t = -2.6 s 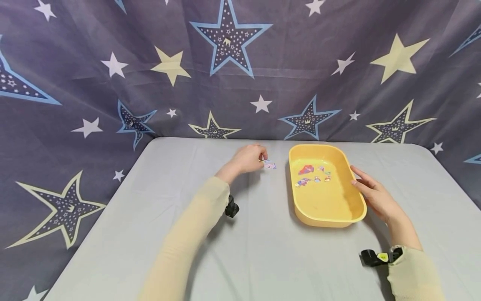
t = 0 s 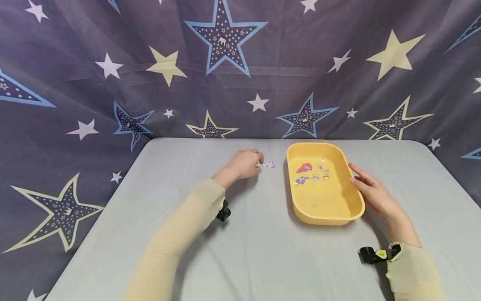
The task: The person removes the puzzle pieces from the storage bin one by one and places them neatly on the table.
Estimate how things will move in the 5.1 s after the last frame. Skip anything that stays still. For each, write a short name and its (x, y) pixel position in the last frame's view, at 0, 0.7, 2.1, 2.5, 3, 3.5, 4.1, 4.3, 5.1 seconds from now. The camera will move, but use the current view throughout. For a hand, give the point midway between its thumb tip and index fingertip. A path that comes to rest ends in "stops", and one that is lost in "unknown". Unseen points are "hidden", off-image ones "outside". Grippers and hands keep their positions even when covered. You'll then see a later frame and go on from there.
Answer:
large purple puzzle piece: (301, 181) (301, 181) hidden hidden (312, 180) (312, 174) (285, 161) (277, 159) (244, 154)
left hand: (255, 164) (288, 166) (301, 179) (299, 182) (303, 183) (307, 174) (283, 161) (274, 158) (242, 155)

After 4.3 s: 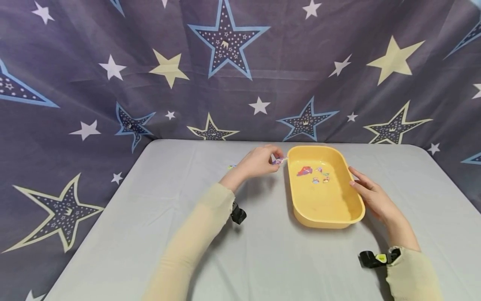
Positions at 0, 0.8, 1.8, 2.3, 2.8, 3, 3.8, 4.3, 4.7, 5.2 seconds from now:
large purple puzzle piece: (278, 161) (245, 156) (226, 163) (220, 165) stops
left hand: (275, 161) (243, 157) (222, 163) (215, 166) (215, 165) (216, 163) (247, 154) (273, 156) (291, 163) (306, 172)

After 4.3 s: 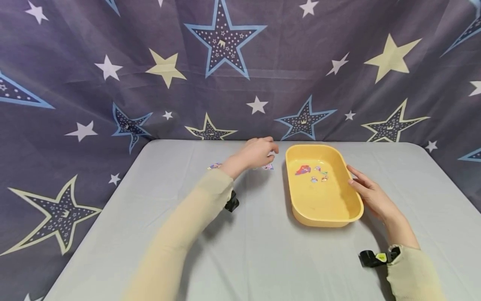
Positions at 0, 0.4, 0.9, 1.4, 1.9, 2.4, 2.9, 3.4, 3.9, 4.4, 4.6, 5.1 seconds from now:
small blue and pink puzzle piece: (314, 180) (314, 180) (314, 180) (314, 180) (312, 181) (310, 181) (314, 178) (312, 175) (302, 169) (278, 166) (272, 168) (270, 174)
left hand: (271, 155) (289, 162) (304, 171) (308, 179) (305, 184) (303, 182) (308, 176) (308, 173) (296, 168) (274, 166) (269, 168) (266, 175)

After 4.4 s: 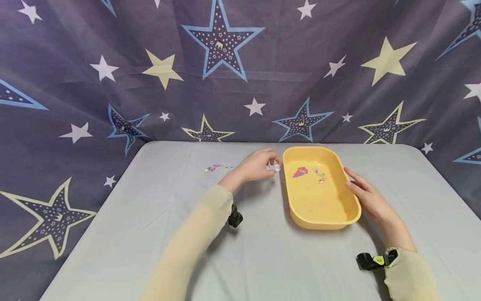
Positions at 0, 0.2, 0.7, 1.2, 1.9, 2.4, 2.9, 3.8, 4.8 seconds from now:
small blue and pink puzzle piece: (276, 168) (269, 170) (268, 175) stops
left hand: (271, 168) (267, 169) (264, 177) (261, 178) (262, 178) (261, 175) (267, 164) (302, 169) (315, 185)

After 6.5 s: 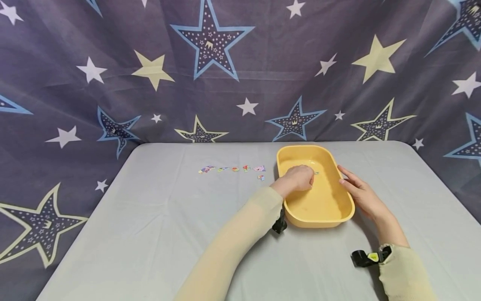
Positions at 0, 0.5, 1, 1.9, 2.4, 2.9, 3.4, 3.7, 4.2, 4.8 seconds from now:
small orange and white puzzle piece: hidden hidden (302, 174) (277, 172) (261, 174) (251, 177) stops
left hand: (304, 185) (307, 186) (299, 178) (273, 172) (258, 173) (248, 175) (247, 177) (246, 174) (261, 165) (286, 161)

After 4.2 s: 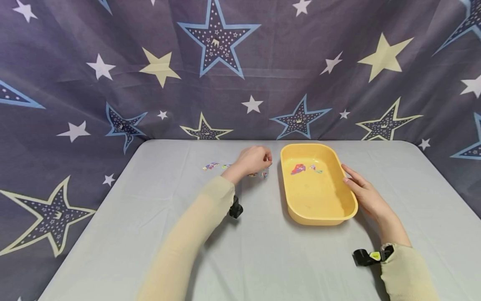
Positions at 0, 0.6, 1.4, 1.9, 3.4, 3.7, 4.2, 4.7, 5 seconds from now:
small teal green puzzle piece: (319, 171) (319, 171) (319, 171) hidden hidden (318, 177) (310, 174) (302, 172) (289, 170)
left hand: (265, 162) (290, 159) (312, 171) (316, 179) (312, 182) (313, 178) (306, 174) (296, 171) (284, 169)

